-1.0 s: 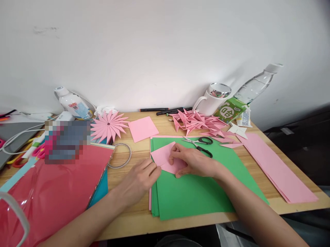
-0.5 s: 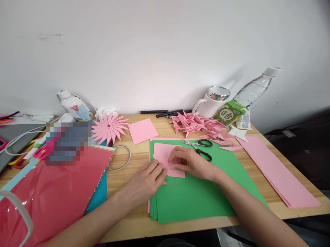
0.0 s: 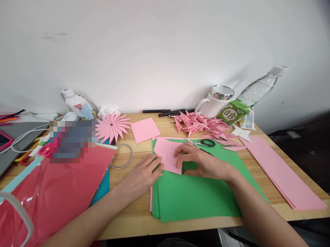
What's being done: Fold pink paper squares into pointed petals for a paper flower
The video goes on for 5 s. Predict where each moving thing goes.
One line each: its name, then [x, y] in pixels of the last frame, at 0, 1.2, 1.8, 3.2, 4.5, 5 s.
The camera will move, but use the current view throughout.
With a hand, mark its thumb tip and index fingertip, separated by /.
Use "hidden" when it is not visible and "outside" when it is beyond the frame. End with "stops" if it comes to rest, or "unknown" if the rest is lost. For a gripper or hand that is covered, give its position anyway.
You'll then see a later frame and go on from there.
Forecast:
left hand: [161, 174]/[163, 167] [164, 180]/[168, 175] [167, 184]/[171, 174] [167, 191]/[172, 174] [169, 191]/[170, 176] [172, 190]/[174, 171]
right hand: [186, 171]/[179, 171] [175, 160]/[176, 161] [176, 159]/[175, 161] [176, 159]/[175, 161] [180, 162]/[180, 162] [184, 159]/[184, 161]

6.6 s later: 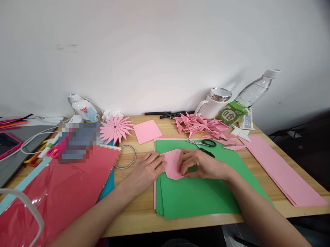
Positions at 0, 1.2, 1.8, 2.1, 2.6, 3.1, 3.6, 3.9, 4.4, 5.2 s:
left hand: [160, 169]/[166, 165] [170, 183]/[172, 178] [168, 187]/[171, 180] [166, 183]/[172, 176] [169, 183]/[171, 179] [171, 185]/[171, 180] [169, 185]/[171, 180] [169, 185]/[173, 180] [168, 190]/[176, 178] [171, 182]/[174, 182]
right hand: [183, 176]/[183, 179] [178, 165]/[179, 167] [177, 165]/[179, 167] [177, 165]/[179, 166] [178, 165]/[179, 166] [178, 164]/[180, 163] [179, 164]/[178, 165] [179, 163]/[178, 165] [180, 163]/[178, 164] [178, 172]/[177, 171]

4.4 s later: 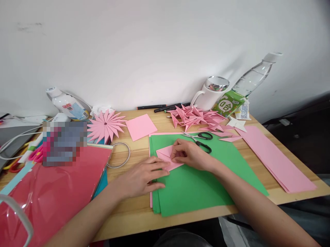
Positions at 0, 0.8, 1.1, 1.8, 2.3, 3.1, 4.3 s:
left hand: [164, 188]/[172, 176] [166, 180]/[170, 179] [166, 179]/[169, 180] [169, 180]/[173, 173] [167, 180]/[163, 179] [155, 167]/[161, 162] [166, 180]/[170, 172]
right hand: [175, 159]/[174, 160] [174, 168]/[173, 168] [174, 172]/[173, 172] [190, 166]/[192, 168] [187, 161]/[187, 163] [178, 165]/[178, 168] [171, 160]/[170, 157]

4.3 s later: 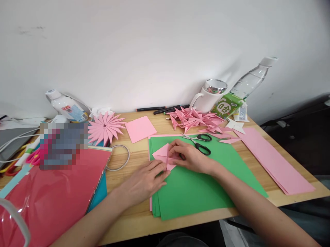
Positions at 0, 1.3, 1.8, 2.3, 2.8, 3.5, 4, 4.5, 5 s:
left hand: [166, 183]/[170, 174] [167, 183]/[171, 175] [167, 183]/[171, 174] [166, 183]/[171, 172] [165, 183]/[171, 175] [169, 184]/[169, 177] [169, 186]/[169, 177] [171, 189]/[173, 170] [168, 189]/[167, 180]
right hand: [171, 162]/[171, 159] [172, 157]/[177, 161] [173, 157]/[177, 160] [173, 157]/[178, 160] [173, 157]/[178, 160] [175, 163]/[177, 162] [173, 165]/[173, 166] [181, 158]/[182, 160] [182, 158]/[183, 158]

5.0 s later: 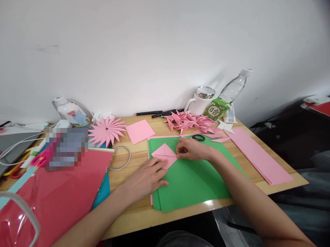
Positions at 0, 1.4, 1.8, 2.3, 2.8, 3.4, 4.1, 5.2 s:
left hand: [167, 185]/[166, 176] [155, 170]/[160, 169] [156, 170]/[159, 168] [155, 168]/[160, 165] [156, 163]/[159, 166] [152, 163]/[155, 156] [156, 161]/[160, 163] [170, 186]/[169, 170]
right hand: [179, 156]/[180, 157] [166, 166]/[164, 170] [169, 172]/[161, 169] [172, 171]/[162, 167] [168, 162]/[165, 160] [167, 158]/[167, 160] [166, 156]/[166, 158] [166, 155]/[164, 157]

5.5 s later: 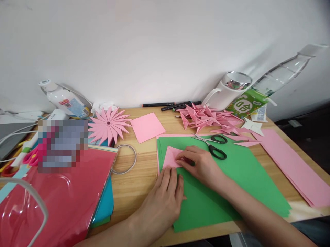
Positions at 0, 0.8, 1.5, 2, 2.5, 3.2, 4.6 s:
pink paper square: [173, 158] [174, 158] [180, 162] [181, 168] [182, 169] stops
left hand: [184, 195]/[181, 177] [187, 201]/[178, 174] [180, 200]/[177, 176] [182, 208]/[176, 179] [181, 206]/[176, 177] [182, 199]/[175, 178] [181, 191]/[177, 177]
right hand: [178, 160]/[177, 162] [176, 164]/[180, 163] [187, 157]/[187, 156] [181, 156]/[180, 154] [178, 157]/[178, 160] [185, 169]/[183, 174] [187, 168]/[174, 153]

